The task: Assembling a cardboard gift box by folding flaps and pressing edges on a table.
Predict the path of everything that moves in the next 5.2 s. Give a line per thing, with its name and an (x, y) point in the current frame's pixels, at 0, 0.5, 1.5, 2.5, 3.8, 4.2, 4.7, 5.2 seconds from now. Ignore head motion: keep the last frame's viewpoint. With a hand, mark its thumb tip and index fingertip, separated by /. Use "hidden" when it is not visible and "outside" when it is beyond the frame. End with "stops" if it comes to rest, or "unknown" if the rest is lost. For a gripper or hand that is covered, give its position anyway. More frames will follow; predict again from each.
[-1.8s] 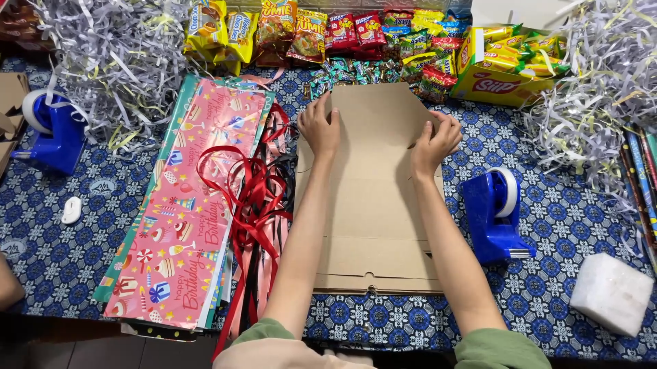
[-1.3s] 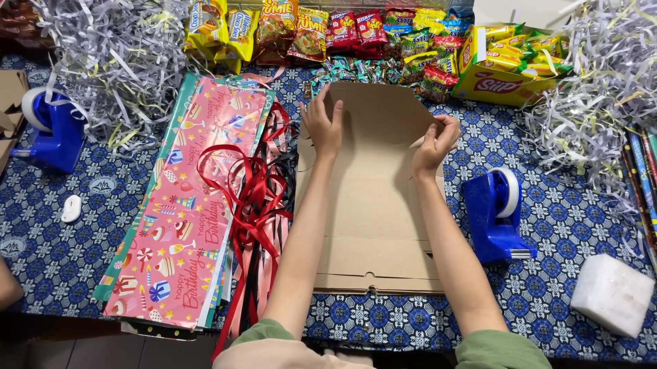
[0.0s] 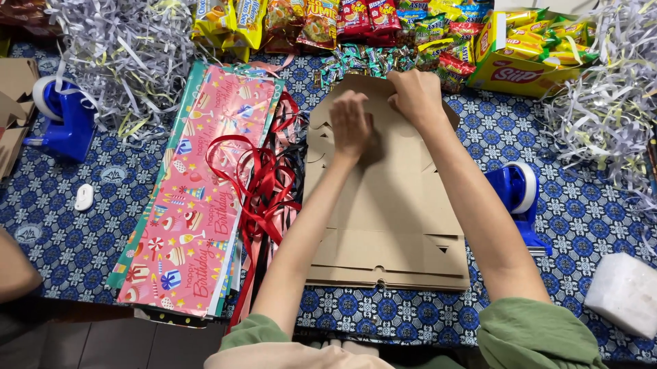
brown cardboard box blank with red heart flaps: (385, 174) (383, 175) (383, 179) (382, 192) (387, 196) (386, 196) (383, 200) (383, 202)
left hand: (359, 112)/(363, 100) (385, 172)/(384, 151) (389, 180)/(379, 150) (380, 186)/(370, 176) (402, 212)/(377, 217) (384, 234)/(376, 232) (396, 162)/(392, 147) (396, 168)/(395, 147)
right hand: (399, 97)/(400, 90) (396, 101)/(394, 84) (389, 119)/(377, 118) (392, 193)/(373, 156) (394, 184)/(371, 160) (394, 202)/(372, 168) (374, 208)/(379, 186) (412, 165)/(404, 159)

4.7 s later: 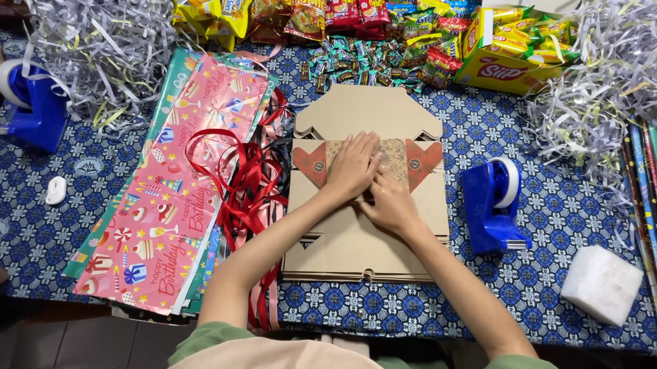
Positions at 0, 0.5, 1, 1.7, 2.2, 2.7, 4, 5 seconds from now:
left hand: (382, 155)/(378, 139) (382, 161)/(381, 139) (386, 158)/(387, 138) (381, 158)/(376, 135) (380, 158)/(377, 137) (378, 160)/(377, 136) (368, 166)/(366, 141) (360, 164)/(353, 142)
right hand: (359, 201)/(364, 179) (397, 158)/(389, 152) (389, 157)/(389, 133) (387, 159)/(388, 138) (387, 158)/(386, 137) (387, 160)/(386, 141) (385, 159)/(375, 144) (388, 154)/(373, 143)

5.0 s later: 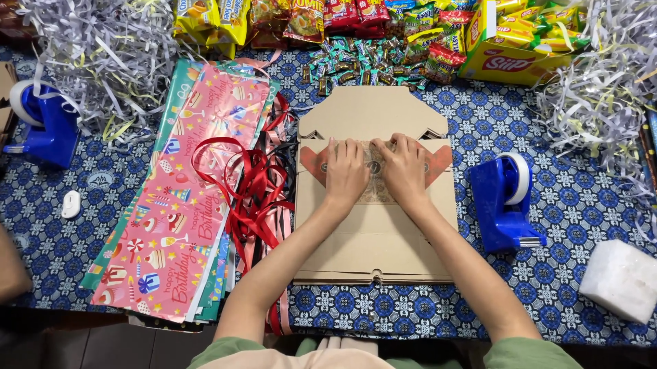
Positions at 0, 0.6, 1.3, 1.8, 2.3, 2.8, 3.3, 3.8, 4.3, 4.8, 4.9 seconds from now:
right hand: (391, 155)/(376, 145) (387, 158)/(369, 145) (394, 154)/(379, 144) (421, 153)/(406, 132) (428, 152)/(416, 139) (416, 143)/(401, 139) (418, 147)/(400, 145) (410, 149)/(402, 149) (415, 148)/(402, 145) (407, 157)/(392, 145) (406, 158)/(393, 146)

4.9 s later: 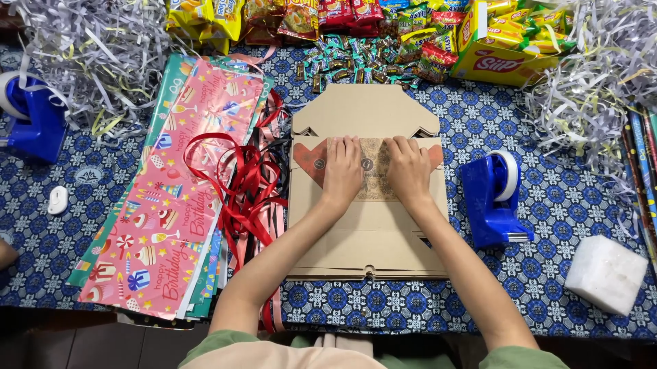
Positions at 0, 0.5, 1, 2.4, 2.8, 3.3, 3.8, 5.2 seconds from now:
right hand: (400, 154)/(386, 142) (401, 154)/(385, 144) (385, 144)/(383, 147) (377, 150)/(368, 144) (372, 148)/(370, 147) (368, 146)/(368, 147) (369, 147)/(368, 146) (384, 151)/(370, 145)

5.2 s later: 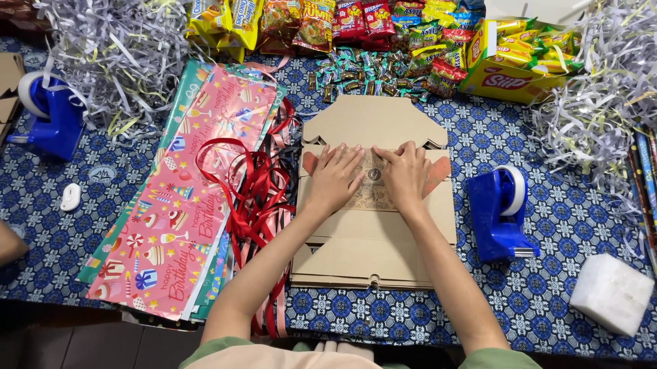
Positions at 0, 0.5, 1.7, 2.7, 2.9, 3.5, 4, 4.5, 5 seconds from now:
brown cardboard box blank with red heart flaps: (376, 203) (375, 203) (376, 203) (375, 211) (366, 213) stops
left hand: (365, 175)/(363, 153) (364, 174)/(363, 153) (383, 214)/(365, 162) (346, 130)/(337, 126) (355, 122)/(346, 118) (393, 174)/(403, 158) (393, 173)/(402, 160) (393, 177)/(403, 164) (382, 174)/(397, 168)
right hand: (393, 162)/(379, 155) (410, 167)/(396, 154) (420, 169)/(415, 152) (441, 154)/(446, 137) (430, 160)/(430, 160) (428, 158)/(425, 157) (431, 159)/(421, 160) (428, 168)/(421, 154) (407, 174)/(408, 157)

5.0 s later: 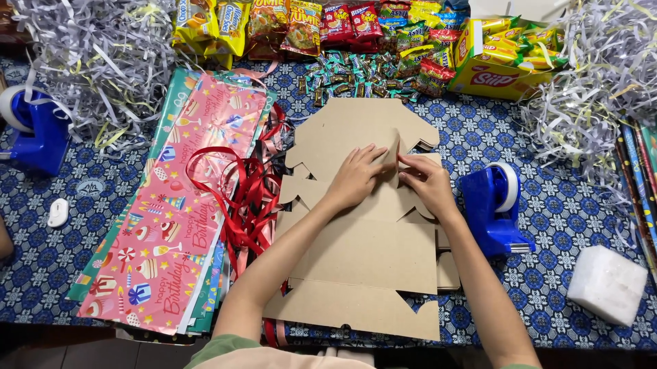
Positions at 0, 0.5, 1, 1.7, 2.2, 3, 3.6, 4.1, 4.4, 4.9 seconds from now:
left hand: (374, 176)/(389, 169) (357, 146)/(371, 139) (388, 169)/(395, 156) (384, 174)/(395, 154) (380, 171)/(393, 151) (385, 177)/(389, 152) (384, 179)/(390, 155) (383, 177)/(387, 153) stops
right hand: (399, 175)/(399, 158) (396, 177)/(392, 161) (394, 178)/(388, 171) (360, 234)/(357, 232) (374, 218)/(365, 213) (387, 189)/(392, 178) (389, 170)/(393, 162) (385, 164)/(392, 149) (387, 158)/(391, 144) (386, 153)/(392, 139)

